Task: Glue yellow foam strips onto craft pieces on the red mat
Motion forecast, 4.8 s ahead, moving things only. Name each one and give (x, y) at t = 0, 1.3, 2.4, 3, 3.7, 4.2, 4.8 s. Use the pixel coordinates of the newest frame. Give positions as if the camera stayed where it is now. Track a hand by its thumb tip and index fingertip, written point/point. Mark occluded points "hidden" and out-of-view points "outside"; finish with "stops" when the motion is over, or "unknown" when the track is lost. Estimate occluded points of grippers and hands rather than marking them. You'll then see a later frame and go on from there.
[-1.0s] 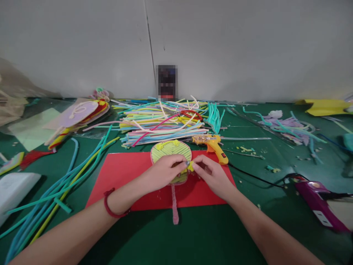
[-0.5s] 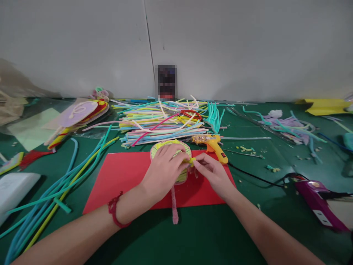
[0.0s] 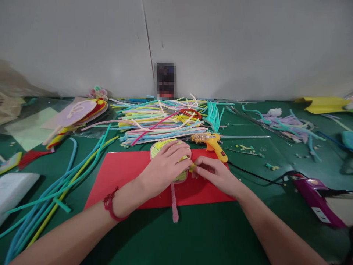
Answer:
small yellow crinkled strip: (192, 168) (194, 168) (193, 163) (193, 164) (192, 163) (191, 162) (188, 159)
left hand: (190, 164)/(189, 166) (190, 167)/(190, 166) (191, 163)/(185, 173) (190, 162)/(184, 173) (190, 160)/(188, 173) (189, 162)/(184, 173) (187, 154)/(186, 154)

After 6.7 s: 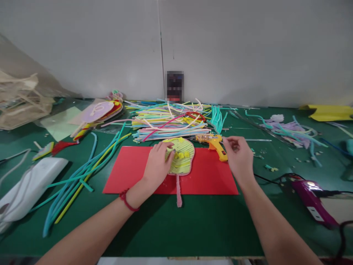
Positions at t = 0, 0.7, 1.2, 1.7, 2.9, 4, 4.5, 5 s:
orange hot glue gun: (215, 143) (222, 136) (219, 134) (213, 139) (213, 139) (209, 143) stops
small yellow crinkled strip: (183, 155) (183, 155) (183, 155) (183, 155) (183, 158) (184, 163) stops
left hand: (172, 153)/(174, 148) (162, 153)/(164, 143) (162, 154)/(165, 143) (161, 153)/(163, 142) (174, 160)/(176, 160) (175, 161)/(176, 163) (176, 164)/(177, 166) (175, 161)/(176, 163)
right hand: (224, 140)/(226, 141) (227, 141)/(227, 145) (218, 144)/(220, 137) (201, 150)/(213, 141) (205, 150)/(213, 142) (209, 153)/(211, 141) stops

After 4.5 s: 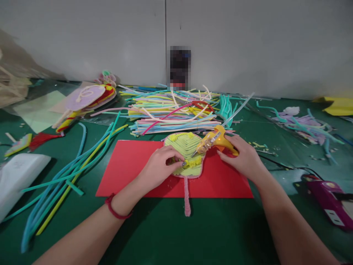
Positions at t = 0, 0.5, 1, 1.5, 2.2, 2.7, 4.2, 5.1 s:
orange hot glue gun: (218, 138) (219, 137) (223, 135) (225, 135) (229, 130) (219, 137) (223, 137) (232, 135)
small yellow crinkled strip: (192, 163) (192, 162) (192, 154) (197, 153) (186, 133) (187, 144) stops
left hand: (182, 162)/(184, 164) (182, 160)/(182, 161) (186, 145)/(188, 148) (192, 143)/(196, 147) (176, 139)/(175, 138) (177, 147)/(177, 146) (177, 149)/(177, 148) (179, 150)/(180, 150)
right hand: (219, 151)/(220, 137) (221, 149)/(222, 135) (223, 147)/(224, 133) (225, 146)/(225, 133) (226, 143)/(228, 132) (221, 149)/(221, 134) (225, 146)/(224, 134) (228, 142)/(240, 134)

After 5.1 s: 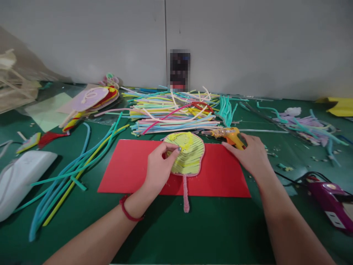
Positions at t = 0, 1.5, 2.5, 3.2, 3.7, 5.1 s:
small yellow crinkled strip: (186, 145) (189, 153) (188, 153) (189, 151) (189, 151) (188, 153)
left hand: (177, 150)/(178, 149) (177, 154)/(180, 155) (196, 188)/(202, 176) (196, 179)/(193, 166) (189, 172)/(190, 165) (179, 160)/(181, 160)
right hand: (226, 142)/(239, 135) (201, 151)/(195, 149) (201, 152)/(193, 148) (203, 153)/(197, 150) (202, 153)/(195, 151) (203, 152)/(194, 147)

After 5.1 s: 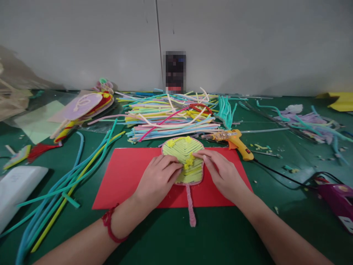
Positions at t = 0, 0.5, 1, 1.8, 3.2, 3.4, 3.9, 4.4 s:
left hand: (180, 168)/(182, 168) (182, 170)/(180, 161) (180, 166)/(182, 160) (183, 168)/(183, 164) (187, 176)/(188, 167) (188, 177)/(190, 165) stops
right hand: (205, 159)/(195, 153) (207, 159)/(200, 153) (203, 162)/(196, 156) (209, 157)/(203, 150) (199, 165)/(192, 160) (200, 165)/(192, 161) (200, 165)/(193, 158) (216, 158)/(204, 164)

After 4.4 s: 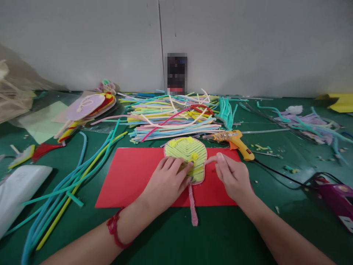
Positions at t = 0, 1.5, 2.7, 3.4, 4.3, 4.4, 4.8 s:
left hand: (189, 176)/(192, 165) (189, 175)/(191, 165) (165, 153)/(170, 149) (164, 153)/(170, 149) (163, 152)/(167, 146) (159, 150)/(161, 142) (162, 147)/(162, 139)
right hand: (217, 157)/(205, 164) (200, 165)/(194, 160) (213, 152)/(213, 152) (211, 153)/(215, 149) (209, 154)/(212, 150) (210, 154)/(213, 150) (210, 153)/(210, 150)

